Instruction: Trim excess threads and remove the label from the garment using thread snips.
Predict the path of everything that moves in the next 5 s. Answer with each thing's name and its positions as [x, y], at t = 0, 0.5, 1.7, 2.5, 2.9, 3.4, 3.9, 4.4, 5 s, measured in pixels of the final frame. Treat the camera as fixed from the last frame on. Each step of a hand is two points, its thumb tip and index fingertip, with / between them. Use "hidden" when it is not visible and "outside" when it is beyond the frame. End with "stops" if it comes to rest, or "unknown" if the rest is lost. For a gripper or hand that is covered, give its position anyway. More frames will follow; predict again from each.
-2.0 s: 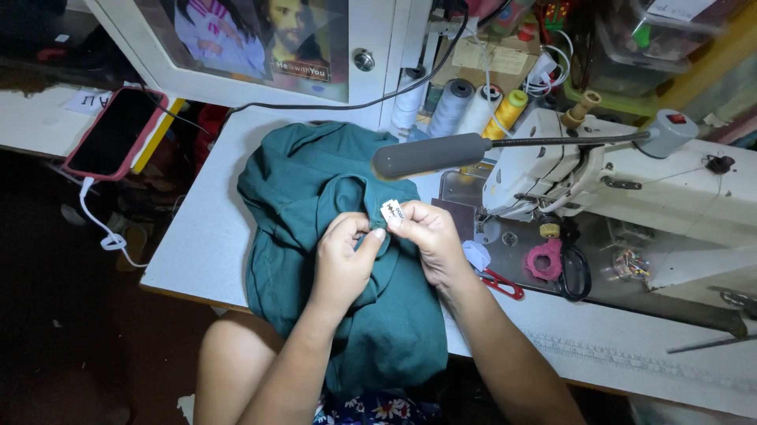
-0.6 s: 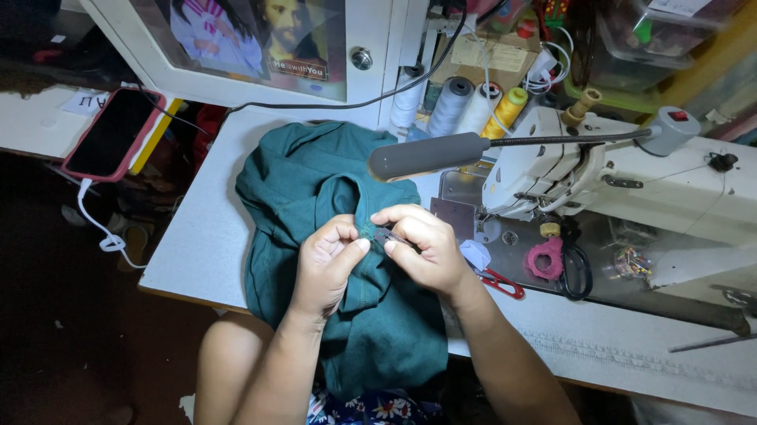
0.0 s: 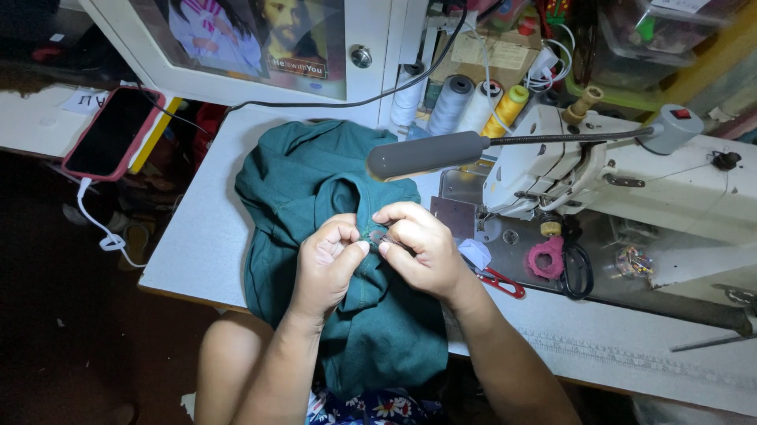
metal razor blade: [378, 238] [380, 241] [373, 245] [384, 229] [390, 225] [385, 234] [389, 239] [389, 240] [390, 247]
left hand: [365, 245]/[357, 247] [362, 246]/[353, 248] [364, 258]/[354, 257] [356, 246]/[352, 252] [368, 260]/[365, 243] [363, 264]/[369, 227] [366, 271]/[375, 232] [369, 274]/[375, 229] [371, 282]/[374, 226]
right hand: [380, 239]/[386, 251] [382, 242]/[393, 254] [377, 246]/[388, 259] [385, 229]/[396, 243] [385, 230]/[396, 242] [384, 237]/[396, 253] [388, 243]/[402, 260] stops

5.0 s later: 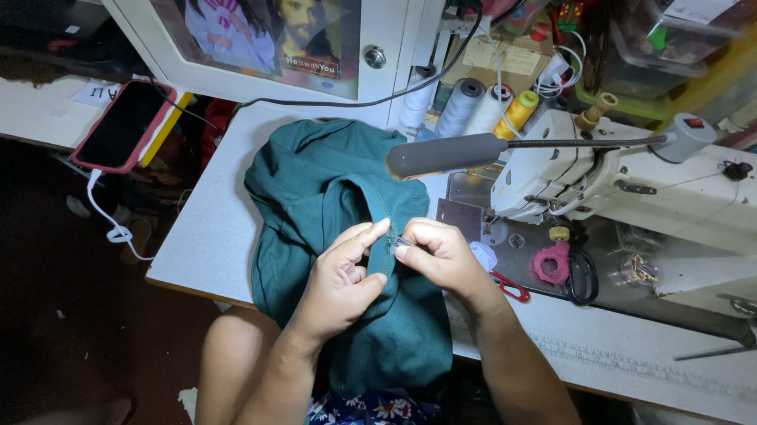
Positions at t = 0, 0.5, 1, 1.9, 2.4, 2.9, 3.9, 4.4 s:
left hand: [380, 280]/[385, 224] [382, 284]/[386, 223] [382, 284]/[386, 223] [378, 276]/[390, 230] [381, 266]/[387, 238] [376, 269]/[387, 229] [374, 273]/[380, 226] [368, 268]/[373, 221]

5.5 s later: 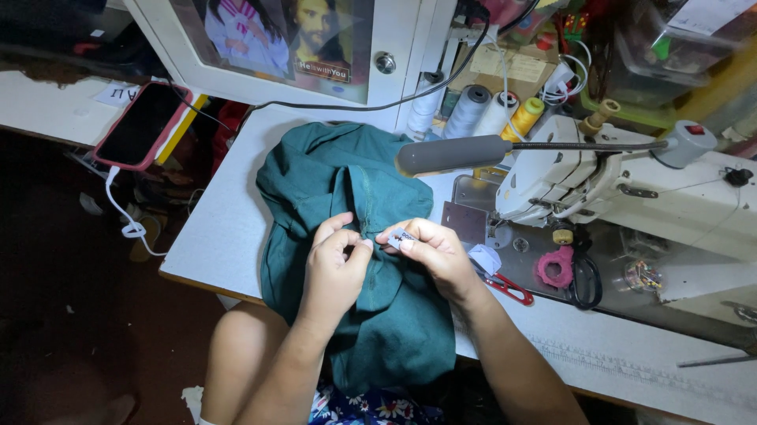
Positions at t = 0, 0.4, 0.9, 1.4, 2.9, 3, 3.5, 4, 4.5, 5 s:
metal razor blade: [400, 238] [401, 239] [390, 241] [391, 241] [379, 245] stops
right hand: [399, 244]/[403, 257] [399, 243]/[407, 257] [389, 243]/[396, 258] [390, 245]/[397, 261] [381, 245]/[384, 255] [381, 245]/[386, 256] stops

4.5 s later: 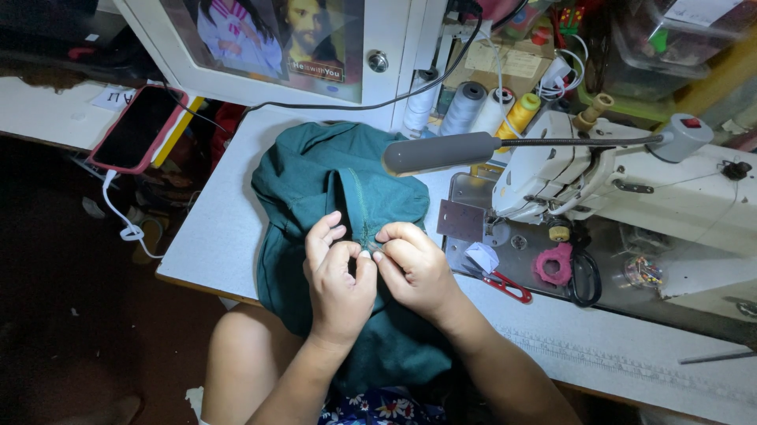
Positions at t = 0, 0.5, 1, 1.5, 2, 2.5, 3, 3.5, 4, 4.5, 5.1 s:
right hand: [377, 248]/[381, 257] [379, 249]/[384, 261] [380, 251]/[386, 263] [376, 252]/[383, 262] [382, 251]/[390, 264] [385, 252]/[394, 267] [381, 258]/[395, 273] [375, 256]/[383, 270] stops

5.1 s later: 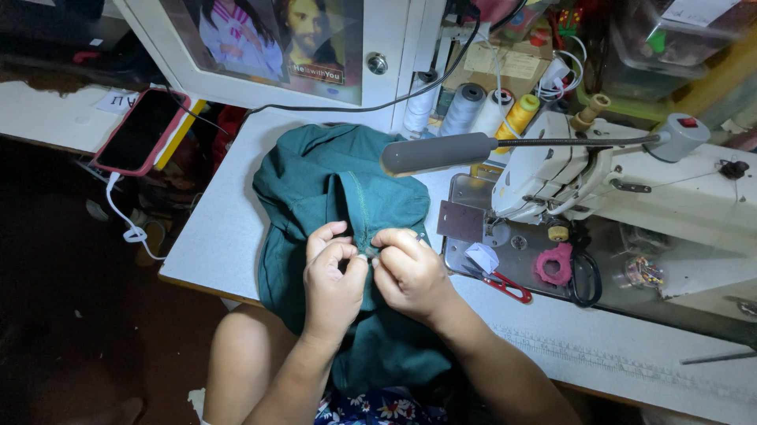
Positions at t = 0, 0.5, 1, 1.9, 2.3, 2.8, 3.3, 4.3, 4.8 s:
metal razor blade: [375, 256] [390, 244] [387, 252] [371, 254] [369, 255] [370, 253] [380, 250] [443, 275] [477, 300]
left hand: [357, 258]/[357, 263] [351, 255]/[357, 258] [355, 256]/[356, 263] [355, 258]/[356, 269] [353, 257]/[354, 268] [355, 259]/[356, 269] [356, 258]/[357, 269] [295, 309]/[293, 315] unknown
right hand: [378, 254]/[384, 268] [391, 248]/[401, 264] [387, 257]/[401, 272] [374, 256]/[384, 266] [374, 257]/[384, 269] [374, 256]/[383, 266] [382, 252]/[391, 266] [448, 281]/[466, 296] [481, 307]/[478, 305]

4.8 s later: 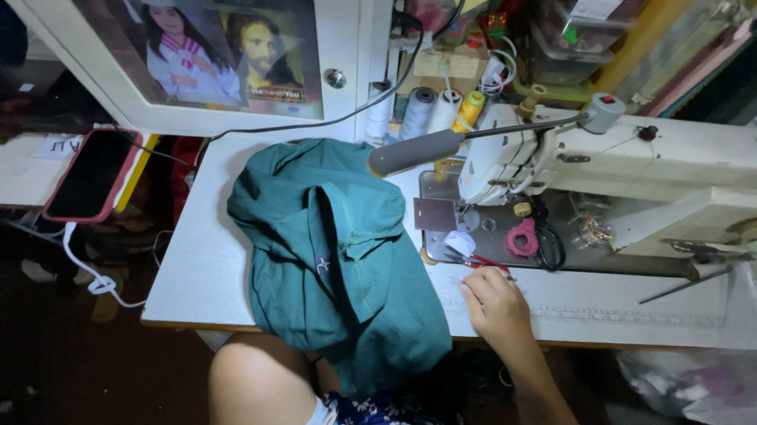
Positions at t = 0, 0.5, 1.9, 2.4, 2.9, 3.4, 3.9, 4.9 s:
metal razor blade: [461, 283] [457, 280] [404, 316] [404, 242] [362, 221] [354, 236] [352, 240] [351, 225]
right hand: [466, 288]/[463, 287] [466, 288]/[463, 286] [431, 318]/[427, 326] [406, 241]/[397, 249] [368, 225]/[361, 230] [361, 240]/[366, 243] [352, 252]/[360, 253] [349, 220]/[354, 234]

